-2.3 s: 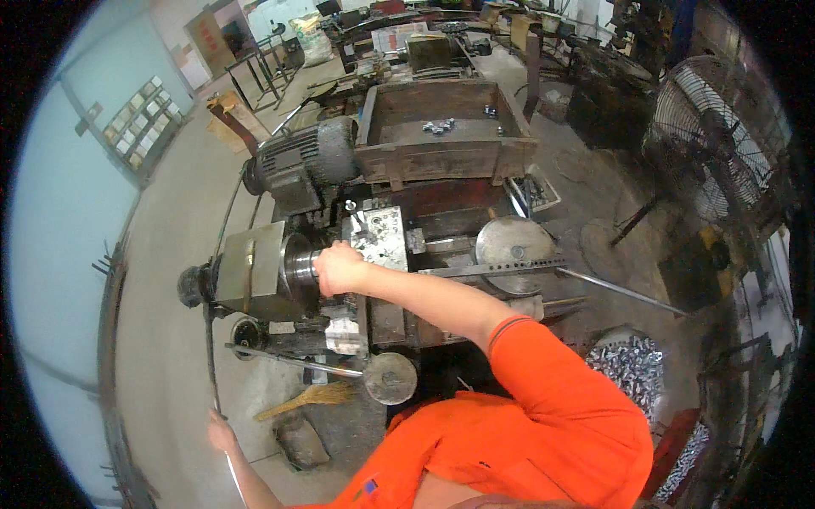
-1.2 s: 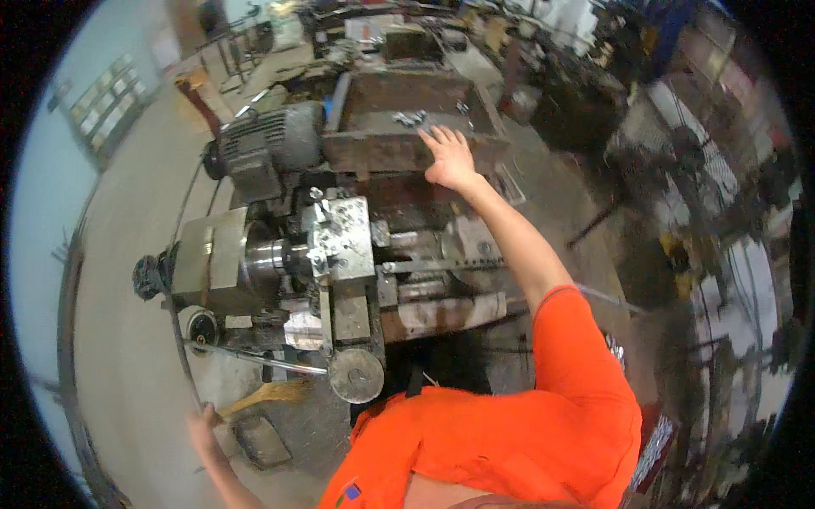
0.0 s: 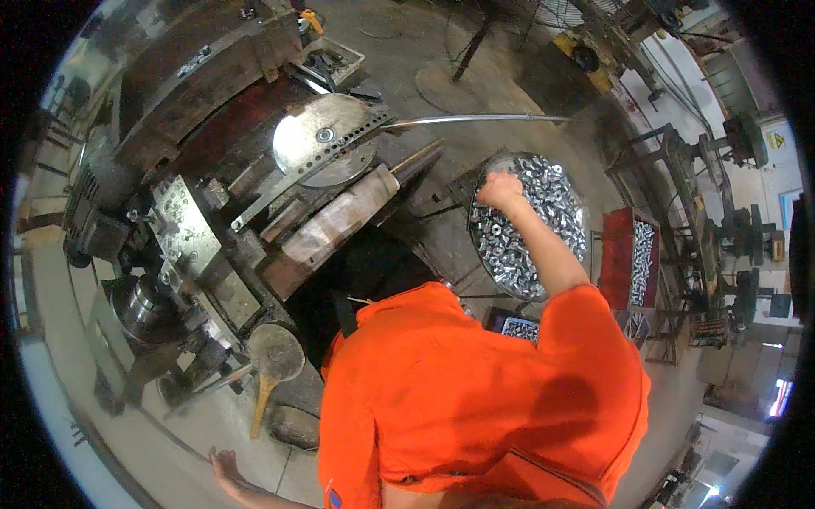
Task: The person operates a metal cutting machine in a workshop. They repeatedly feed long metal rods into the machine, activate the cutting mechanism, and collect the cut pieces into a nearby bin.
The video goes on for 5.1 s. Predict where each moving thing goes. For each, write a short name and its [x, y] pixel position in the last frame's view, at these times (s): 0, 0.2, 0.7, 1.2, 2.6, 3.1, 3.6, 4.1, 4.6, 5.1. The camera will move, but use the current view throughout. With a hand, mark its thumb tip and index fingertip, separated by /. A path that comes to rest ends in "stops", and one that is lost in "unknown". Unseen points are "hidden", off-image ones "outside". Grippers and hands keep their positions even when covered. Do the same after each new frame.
long curved steel clamping lever: [168, 433] [169, 430] [169, 433] [173, 448] [191, 456] [182, 470] [198, 480] stops
steel feed lever on large disc: [478, 118] [478, 118] [478, 118] [478, 118] [478, 118] [478, 118] [478, 118] [482, 116] [452, 178] [439, 200]
sliding steel tool block: [186, 227] [186, 227] [186, 227] [186, 227] [186, 227] [186, 227] [186, 227] [226, 188] [195, 218] [194, 220]
left hand: [212, 455]/[210, 447] [212, 456]/[210, 446] [214, 457]/[212, 444] [215, 448]/[217, 444] [246, 460]/[248, 466] [219, 494]/[216, 495] [239, 382]/[236, 384] [230, 384]/[222, 384] [183, 389]/[185, 393] [182, 389]/[189, 393]
right hand: [487, 191]/[495, 180] [485, 193]/[491, 181] [482, 181]/[486, 173] [496, 174]/[501, 169] [159, 279]/[162, 271] [161, 280]/[163, 266] [232, 225]/[218, 218] [470, 122]/[469, 104] [469, 198]/[475, 190] [454, 228]/[463, 218]

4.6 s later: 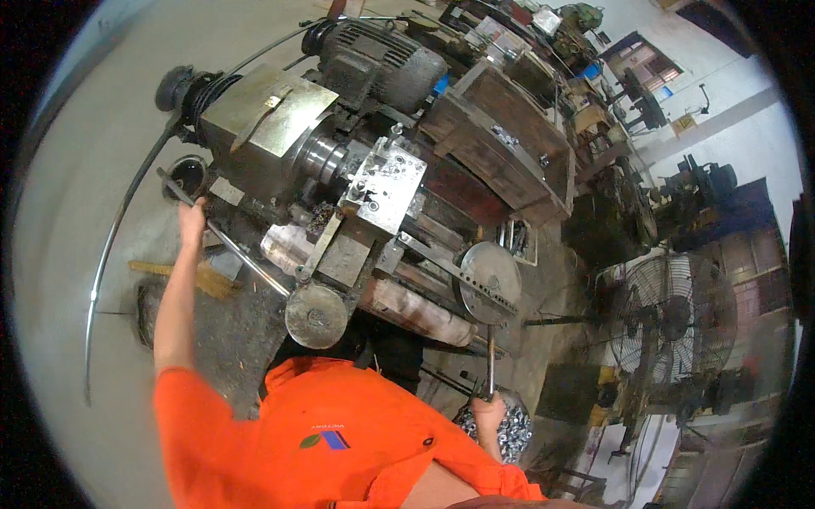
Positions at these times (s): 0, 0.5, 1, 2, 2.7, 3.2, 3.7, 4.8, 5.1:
long curved steel clamping lever: [107, 248] [107, 248] [107, 248] [107, 248] [131, 199] [137, 174] [159, 197] [168, 201] [207, 197]
steel feed lever on large disc: [492, 379] [476, 381] [531, 358] [541, 370] [550, 368] stops
small shiny metal fitting: [348, 169] [348, 169] [348, 169] [348, 169] [335, 168] hidden hidden [526, 330] hidden
left hand: [201, 193]/[194, 195] [200, 193]/[196, 201] [200, 203]/[197, 201] [224, 263]/[214, 257] [110, 226]/[103, 213] [106, 236]/[100, 244] [133, 266]/[122, 265] [125, 247]/[129, 247] [132, 225]/[141, 228]
right hand: [480, 399]/[487, 398] [457, 402]/[466, 404] [527, 367]/[540, 362] [522, 358]/[538, 350] [342, 183]/[347, 176] [317, 182]/[325, 175] [321, 187]/[324, 179] [527, 341]/[524, 328] [503, 413]/[505, 414]

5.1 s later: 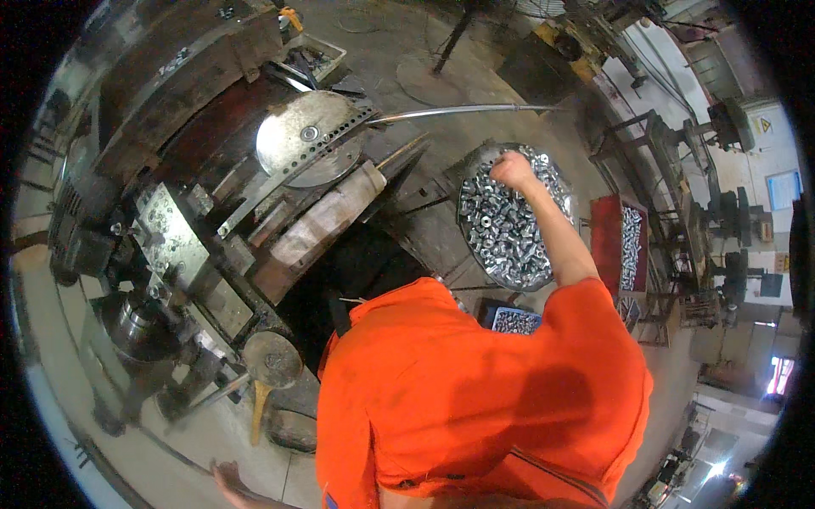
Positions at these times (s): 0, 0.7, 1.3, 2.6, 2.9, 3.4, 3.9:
long curved steel clamping lever: [168, 448] [198, 494] [198, 494] [198, 448] [198, 470] [214, 480] [214, 480]
sliding steel tool block: [171, 237] [171, 237] [171, 237] [171, 237] [171, 237] [171, 237] [199, 210]
small shiny metal fitting: hidden [481, 158] [249, 276] [173, 234] [171, 238] [171, 264] [171, 264]
left hand: [209, 468]/[212, 458] [233, 474]/[223, 475] [211, 304]/[237, 293] [246, 477]/[249, 483] [233, 507]/[232, 508] [243, 386]/[239, 389] [221, 397]/[213, 397]
right hand: [493, 169]/[496, 166] [482, 158]/[485, 156] [266, 319]/[232, 328] [153, 288]/[156, 275] [150, 292]/[150, 285] [246, 191]/[233, 192] [474, 120]/[472, 98]

